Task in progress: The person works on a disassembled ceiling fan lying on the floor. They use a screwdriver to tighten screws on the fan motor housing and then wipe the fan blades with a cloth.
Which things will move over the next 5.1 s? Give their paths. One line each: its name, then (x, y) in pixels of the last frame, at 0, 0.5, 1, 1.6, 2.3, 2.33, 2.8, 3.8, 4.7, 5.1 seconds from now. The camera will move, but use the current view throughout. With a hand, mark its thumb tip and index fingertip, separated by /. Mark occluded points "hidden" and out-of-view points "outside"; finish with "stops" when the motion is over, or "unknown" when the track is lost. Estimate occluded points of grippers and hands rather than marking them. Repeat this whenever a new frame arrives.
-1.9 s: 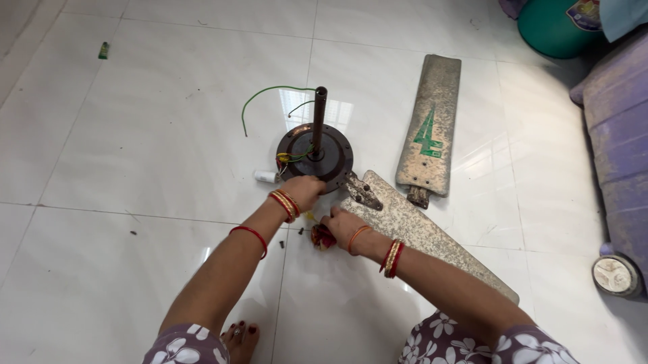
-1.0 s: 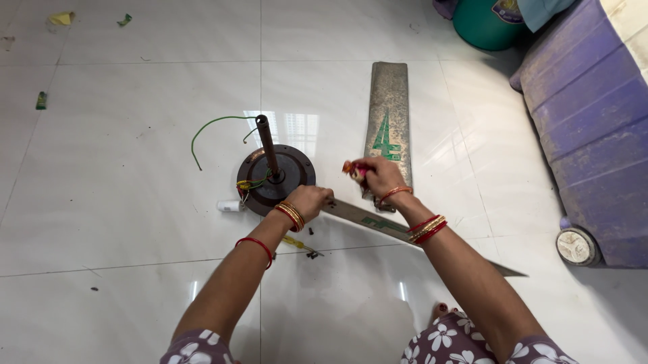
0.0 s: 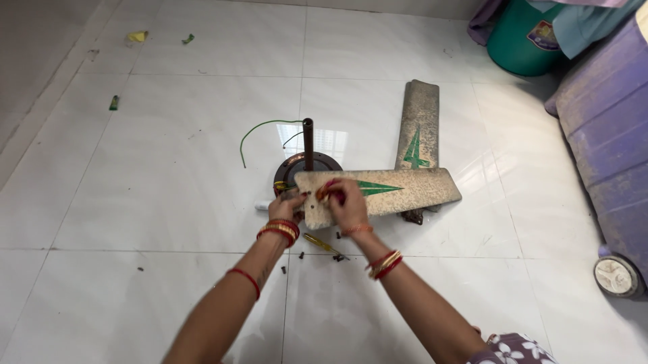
dusty fan blade with green logo: (375, 193) (374, 195) (378, 196) (402, 190) (366, 202) (365, 202) (362, 203) (356, 202) stops
red and orange cloth: (330, 193) (354, 184) (323, 192) (348, 183) (292, 194) (290, 195) (287, 188) (291, 187) (308, 189) (297, 221)
left hand: (302, 196)/(298, 189) (296, 201)/(295, 193) (300, 208)/(300, 208) (326, 196)/(328, 197) (280, 191)/(286, 189) (278, 192)/(285, 189) (272, 189)/(281, 189) (263, 198)/(270, 187) (274, 196)/(276, 196) (244, 200)/(274, 189)
right hand: (329, 194)/(330, 188) (349, 191)/(349, 179) (320, 205)/(326, 187) (345, 197)/(344, 179) (289, 221)/(290, 193) (292, 216)/(294, 190) (284, 216)/(284, 184) (283, 208)/(286, 184) (300, 214)/(303, 197) (301, 248)/(300, 221)

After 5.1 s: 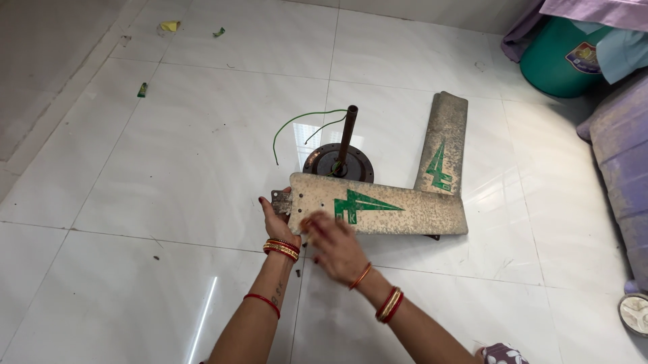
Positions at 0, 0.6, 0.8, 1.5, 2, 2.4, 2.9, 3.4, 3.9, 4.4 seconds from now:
red and orange cloth: (311, 223) (339, 180) (286, 206) (303, 173) (312, 169) (320, 171) (323, 174) (294, 188) (313, 210) (358, 197)
left hand: (260, 197)/(290, 188) (253, 202)/(287, 189) (256, 200)/(290, 189) (254, 197)/(286, 188) (251, 191)/(289, 184) (252, 190)/(291, 183) (255, 192)/(292, 185) (254, 187)/(290, 179) (248, 186)/(286, 180) (293, 202)/(298, 193)
right hand: (313, 251)/(314, 224) (318, 206)/(326, 186) (295, 241)/(288, 207) (294, 205)/(294, 174) (301, 198)/(306, 170) (303, 196)/(312, 171) (305, 203)/(315, 173) (290, 228)/(290, 196) (310, 245)/(314, 211) (340, 219)/(357, 194)

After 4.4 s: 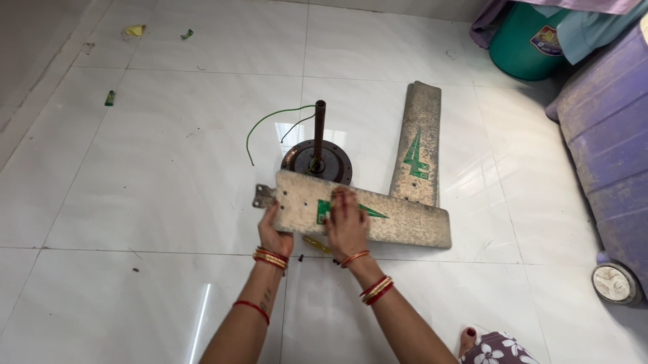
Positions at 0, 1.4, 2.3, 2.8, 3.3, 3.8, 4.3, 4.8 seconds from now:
dusty fan blade with green logo: (359, 213) (345, 215) (290, 206) (297, 209) (301, 212) (296, 207) (303, 209) (275, 209)
red and orange cloth: (340, 195) (341, 203) (374, 191) (339, 193) (320, 211) (366, 195) (407, 192) (389, 201)
left hand: (276, 205)/(281, 196) (315, 220)/(323, 216) (256, 216)/(264, 209) (259, 220)/(268, 215) (266, 220)/(275, 213) (260, 218)/(269, 212) (266, 218)/(274, 213) (330, 222)/(330, 213)
right hand: (324, 219)/(338, 193) (334, 225)/(343, 199) (358, 208)/(370, 189) (327, 219)/(336, 191) (315, 237)/(319, 208) (348, 214)/(363, 192) (393, 200)/(408, 185) (372, 208)/(387, 196)

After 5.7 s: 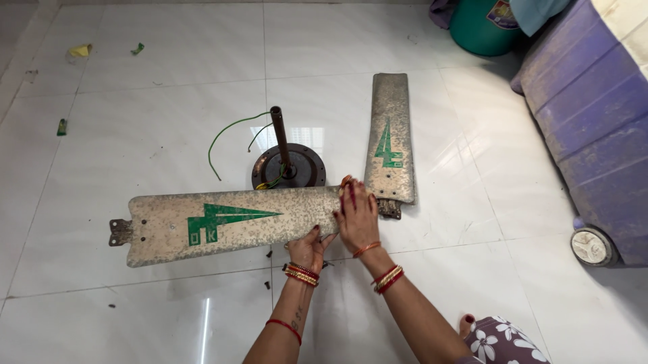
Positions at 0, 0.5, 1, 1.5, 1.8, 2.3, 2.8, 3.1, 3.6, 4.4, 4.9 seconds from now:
dusty fan blade with green logo: (241, 219) (230, 216) (230, 214) (248, 216) (253, 205) (269, 205) (292, 207) (305, 207) (317, 209) (331, 228) (329, 221)
red and orange cloth: (349, 187) (348, 196) (353, 194) (356, 190) (325, 203) (322, 201) (331, 190) (331, 185) (284, 191) (262, 168) (249, 167)
left hand: (316, 227)/(309, 216) (311, 223)/(307, 211) (315, 226)/(312, 219) (298, 220)/(307, 210) (299, 220)/(307, 212) (302, 216)/(311, 206) (286, 211)/(306, 199) (273, 212)/(297, 197) (279, 212)/(296, 196) (232, 218)/(264, 190) (224, 218)/(257, 186)
right hand: (333, 210)/(344, 183) (334, 227)/(345, 196) (337, 217)/(350, 192) (343, 206)/(354, 186) (320, 228)/(326, 203) (319, 221)/(322, 194) (326, 214)/(328, 191) (324, 209)/(327, 185) (285, 221)/(281, 192) (258, 185)/(260, 163) (251, 193)/(248, 164)

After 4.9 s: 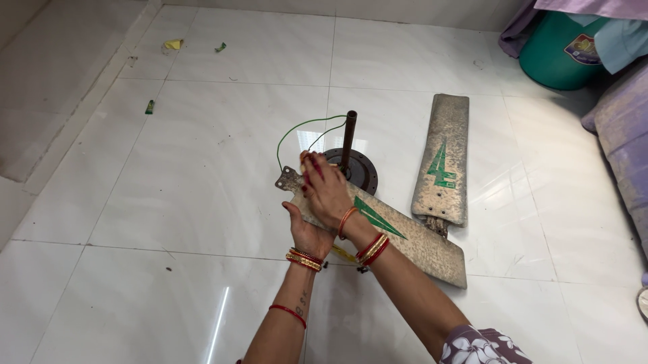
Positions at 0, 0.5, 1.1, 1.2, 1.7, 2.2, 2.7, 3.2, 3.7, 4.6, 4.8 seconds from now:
dusty fan blade with green logo: (375, 222) (377, 226) (363, 208) (366, 210) (361, 206) (357, 203) (354, 214) (358, 217) (359, 220) (347, 223) (324, 217)
red and orange cloth: (308, 161) (298, 169) (323, 194) (310, 192) (346, 196) (326, 204) (372, 207) (397, 209) (351, 218) (370, 206) (371, 202)
left hand: (280, 203)/(310, 179) (283, 205)/(312, 181) (262, 203)/(300, 179) (263, 202)/(302, 179) (252, 208)/(287, 178) (255, 205)/(282, 180) (315, 219)/(314, 214) (343, 236)/(338, 228) (342, 239)/(339, 233) (327, 243)/(328, 239) (302, 236)/(304, 232)
right hand: (306, 184)/(307, 158) (302, 198)/(294, 171) (326, 228)/(321, 195) (315, 222)/(308, 194) (337, 228)/(343, 201) (320, 235)/(326, 206) (364, 224)/(371, 206) (393, 222)/(394, 206) (348, 242)/(349, 218) (361, 227)/(369, 205) (363, 222)/(372, 201)

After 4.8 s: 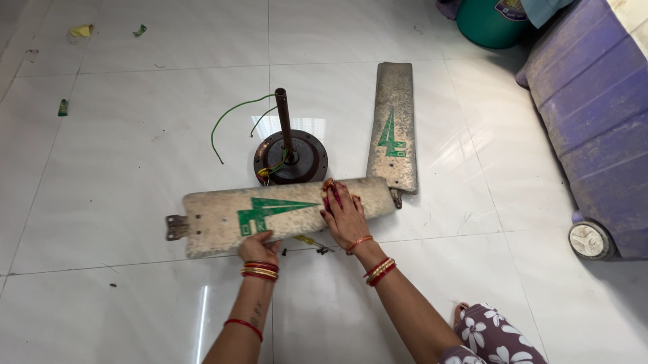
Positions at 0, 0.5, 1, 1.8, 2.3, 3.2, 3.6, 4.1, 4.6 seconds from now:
dusty fan blade with green logo: (286, 211) (259, 201) (287, 198) (315, 208) (312, 210) (311, 209) (321, 209) (326, 211) (321, 214)
red and orange cloth: (330, 189) (336, 178) (368, 175) (344, 192) (360, 191) (344, 188) (314, 196) (333, 187) (253, 189)
stacked pair of dusty fan blades: (393, 131) (393, 131) (404, 128) (429, 128) stops
left hand: (264, 234)/(266, 230) (248, 224)/(249, 220) (278, 219)/(281, 216) (297, 228)/(299, 224) (292, 230)/(295, 226) (290, 224)/(290, 220) (258, 220)/(276, 212) (227, 223)/(262, 207) (207, 232)/(244, 211)
right hand: (325, 211)/(331, 188) (330, 194)/(338, 176) (359, 183)/(375, 167) (343, 212)/(344, 192) (349, 209)/(360, 189) (336, 204)/(341, 190) (312, 215)/(315, 194) (310, 204)/(326, 187) (247, 219)/(251, 190)

